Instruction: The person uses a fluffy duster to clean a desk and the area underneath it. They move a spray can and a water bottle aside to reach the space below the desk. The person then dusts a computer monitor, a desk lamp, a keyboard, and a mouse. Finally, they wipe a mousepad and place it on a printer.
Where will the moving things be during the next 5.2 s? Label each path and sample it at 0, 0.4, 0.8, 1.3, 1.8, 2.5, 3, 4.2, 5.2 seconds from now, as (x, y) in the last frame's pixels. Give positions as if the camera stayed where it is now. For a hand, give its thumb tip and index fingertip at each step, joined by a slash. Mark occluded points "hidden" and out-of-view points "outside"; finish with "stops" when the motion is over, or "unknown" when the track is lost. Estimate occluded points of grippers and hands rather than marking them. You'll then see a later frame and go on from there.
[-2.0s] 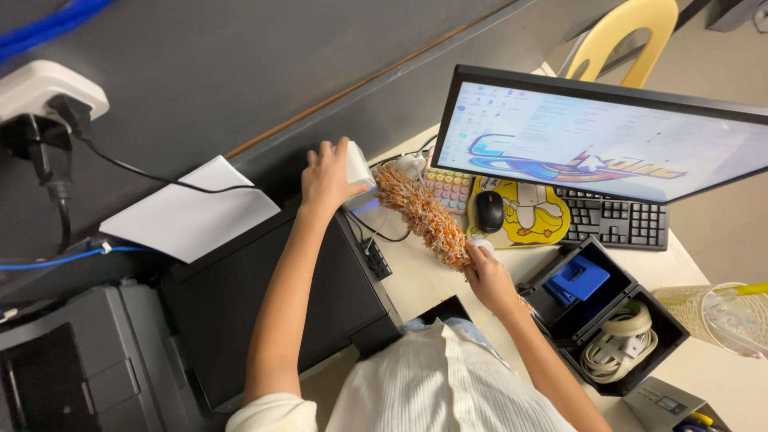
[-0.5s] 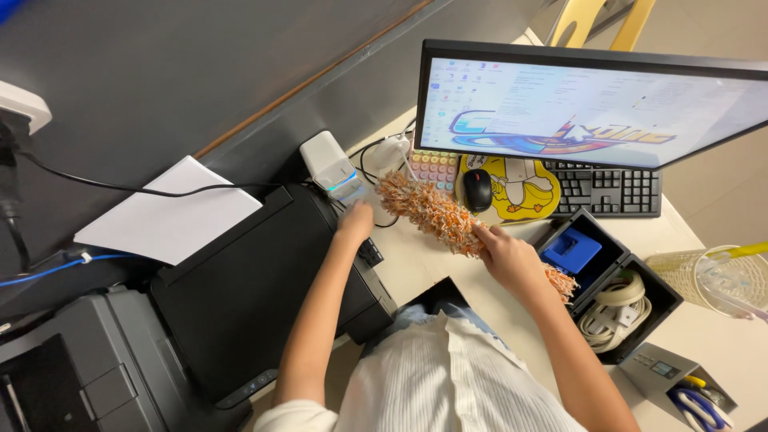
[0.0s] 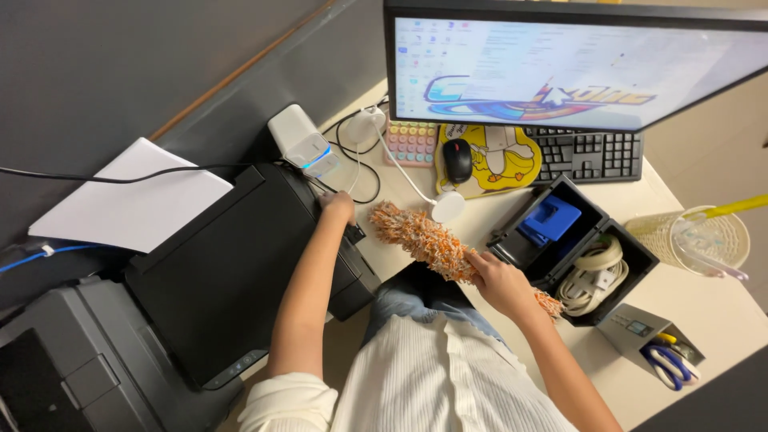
orange and white fluffy duster: (439, 250) (447, 258) (405, 246) (395, 253) (422, 221) (395, 215) (419, 226) (391, 190) (397, 197)
white gooseneck desk lamp: (397, 166) (397, 166) (397, 166) (397, 166) (397, 166) (397, 166) (397, 166) hidden (348, 206)
black USB hub: (353, 230) (363, 229) (359, 195) (353, 212) (352, 218) (355, 226) hidden hidden hidden
left hand: (353, 228)/(341, 200) (365, 205)/(340, 190) (354, 171)/(339, 174) (352, 189)/(338, 179) (346, 189)/(339, 180) (346, 182)/(341, 178) (365, 183)/(359, 174) (347, 145)/(378, 130) (338, 193)/(345, 187)
right hand: (473, 274)/(468, 253) (479, 285)/(474, 263) (444, 280)/(436, 258) (430, 281)/(415, 266) (445, 271)/(440, 246) (425, 255)/(417, 236) (458, 271)/(456, 249) (451, 242)/(447, 220) (461, 219)/(447, 198)

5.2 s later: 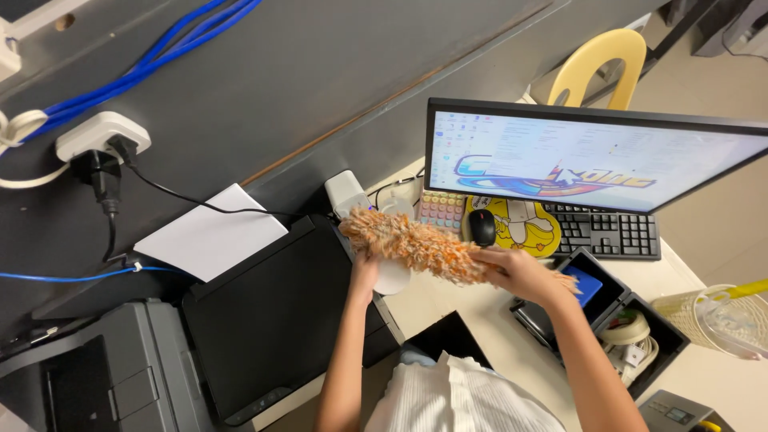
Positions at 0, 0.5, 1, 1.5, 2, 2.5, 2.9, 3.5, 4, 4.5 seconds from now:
orange and white fluffy duster: (432, 250) (436, 236) (436, 265) (454, 237) (450, 246) (451, 222) (430, 214) (393, 226) (409, 263) (436, 234)
white gooseneck desk lamp: (386, 258) (367, 236) (348, 221) (361, 221) (388, 252) (407, 276) (395, 284) (345, 282) (300, 291) (272, 274)
left hand: (378, 247)/(384, 243) (364, 258)/(372, 261) (330, 243)/(339, 249) (350, 247)/(363, 242) (385, 277)/(388, 285) (400, 308)/(397, 317) (387, 324)/(389, 330) (413, 277)/(381, 249) (394, 222)/(354, 205) (364, 222)/(336, 208)
right hand: (488, 272)/(476, 253) (470, 278)/(464, 255) (483, 283)/(481, 267) (496, 274)/(496, 257) (501, 275)/(501, 262) (487, 260)/(494, 239) (426, 266)/(432, 246) (415, 282)/(410, 269) (422, 306)/(416, 301) (455, 287)/(449, 276)

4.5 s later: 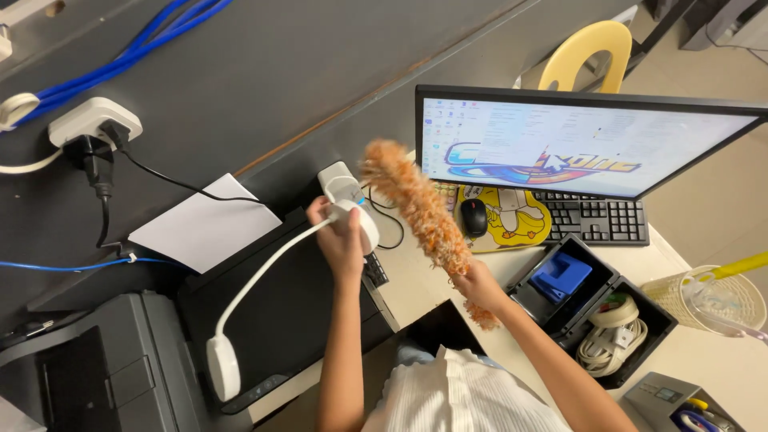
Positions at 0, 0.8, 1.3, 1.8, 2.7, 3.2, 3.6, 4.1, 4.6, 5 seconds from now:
orange and white fluffy duster: (430, 226) (444, 258) (430, 261) (438, 269) (457, 289) stops
white gooseneck desk lamp: (266, 264) (273, 269) (340, 249) (399, 247) (400, 253) (407, 244) (401, 229) (402, 221) (399, 213) (406, 199)
left hand: (356, 211)/(329, 198) (369, 256)/(339, 241) (403, 272)/(375, 254) (405, 270)/(387, 249) (407, 254)/(401, 249) (404, 237)/(410, 246) (397, 231)/(411, 233) (397, 231)/(409, 240) (399, 230)/(410, 234) (404, 223)/(414, 221)
right hand: (449, 277)/(443, 266) (479, 296)/(477, 273) (456, 286)/(456, 264) (392, 259)/(391, 249) (392, 245)/(388, 221) (399, 231)/(391, 214) (404, 210)/(390, 197) (407, 198)/(393, 194) (385, 203)/(380, 196) (395, 218)/(386, 225)

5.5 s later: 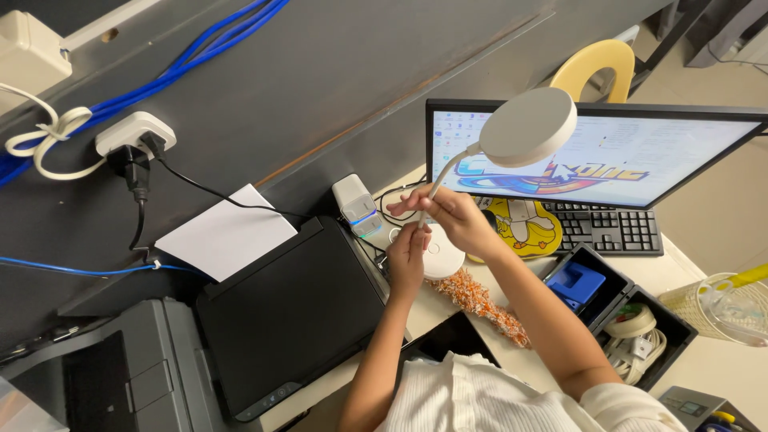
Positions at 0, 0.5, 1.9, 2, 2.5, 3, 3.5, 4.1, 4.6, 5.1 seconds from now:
white gooseneck desk lamp: (430, 198) (428, 202) (417, 213) (414, 209) (411, 207) (407, 201) (403, 207) (404, 211) stops
left hand: (421, 230)/(427, 230) (425, 237)/(431, 239) (413, 214)/(430, 217) (399, 212)/(419, 216) (406, 214)/(413, 223) (408, 213)/(418, 213) (420, 209)/(417, 210) (413, 202)/(409, 195) (411, 203)/(410, 192) (407, 199)/(412, 195)
right hand: (421, 199)/(409, 206) (438, 169)/(425, 181) (405, 180)/(402, 184) (402, 179)/(401, 186) (399, 174)/(399, 184) (392, 178)/(384, 165) (382, 183)/(371, 175) (382, 192)/(370, 182) (381, 200)/(369, 193) (383, 197)/(369, 193)

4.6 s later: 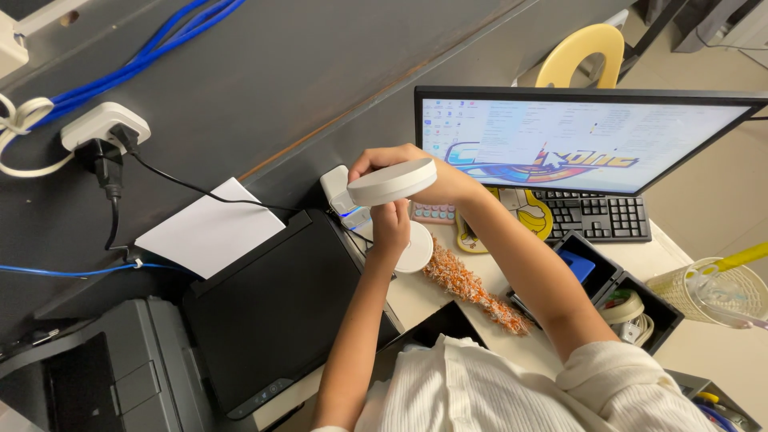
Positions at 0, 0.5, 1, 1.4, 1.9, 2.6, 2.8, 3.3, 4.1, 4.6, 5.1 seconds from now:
orange and white fluffy duster: (464, 286) (464, 286) (464, 286) (464, 286) (464, 286) (464, 286) (464, 286) (464, 286) (464, 286) (464, 286) (447, 265)
white gooseneck desk lamp: (394, 206) (395, 209) (393, 203) (397, 202) (397, 190) (398, 191) (398, 194) (392, 190) (381, 195) (378, 198) (367, 173)
left hand: (401, 194)/(399, 183) (396, 190)/(402, 185) (396, 186)/(404, 187) (384, 186)/(387, 171) (389, 176)/(392, 158) (389, 175)/(387, 158) (386, 179)/(390, 159) (385, 173)/(385, 157) (373, 173)/(381, 166) (370, 183)/(381, 177) (352, 163)/(353, 151)
right hand: (369, 192)/(356, 185) (371, 189)/(356, 185) (376, 180)/(359, 179) (375, 195)/(365, 183) (395, 204)/(401, 189) (395, 204)/(396, 188) (395, 201)/(393, 195) (394, 210)/(391, 188) (409, 226)/(408, 212) (411, 230)/(407, 218) (474, 313)/(482, 290)

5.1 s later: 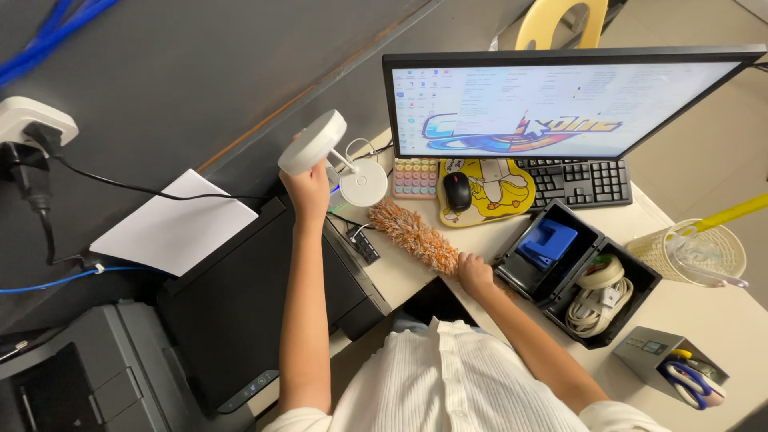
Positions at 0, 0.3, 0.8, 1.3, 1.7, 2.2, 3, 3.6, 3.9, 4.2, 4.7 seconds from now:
orange and white fluffy duster: (428, 245) (435, 238) (396, 220) (407, 188) (388, 164) (382, 201) (417, 193) (420, 213) (419, 219) (415, 223) (420, 242)
white gooseneck desk lamp: (336, 156) (315, 146) (320, 198) (313, 189) (316, 177) (322, 145) (363, 141) (370, 142) (375, 144) (374, 143) (375, 154)
left hand: (318, 146)/(318, 133) (293, 133)/(299, 125) (299, 183)/(300, 174) (292, 175)/(297, 169) (299, 169)/(302, 161) (306, 137)/(308, 125) (353, 130)/(354, 121) (357, 137)/(362, 122) (365, 137)/(370, 125) (369, 131)/(372, 122) (370, 143)/(369, 148)
right hand: (458, 286)/(466, 263) (459, 276)/(461, 259) (420, 244)/(416, 231) (422, 228)/(420, 215) (415, 209)/(411, 191) (414, 227)/(409, 210) (439, 242)/(441, 216) (451, 251)/(445, 228) (449, 257)/(446, 234) (445, 258)/(438, 232) (460, 267)/(455, 245)

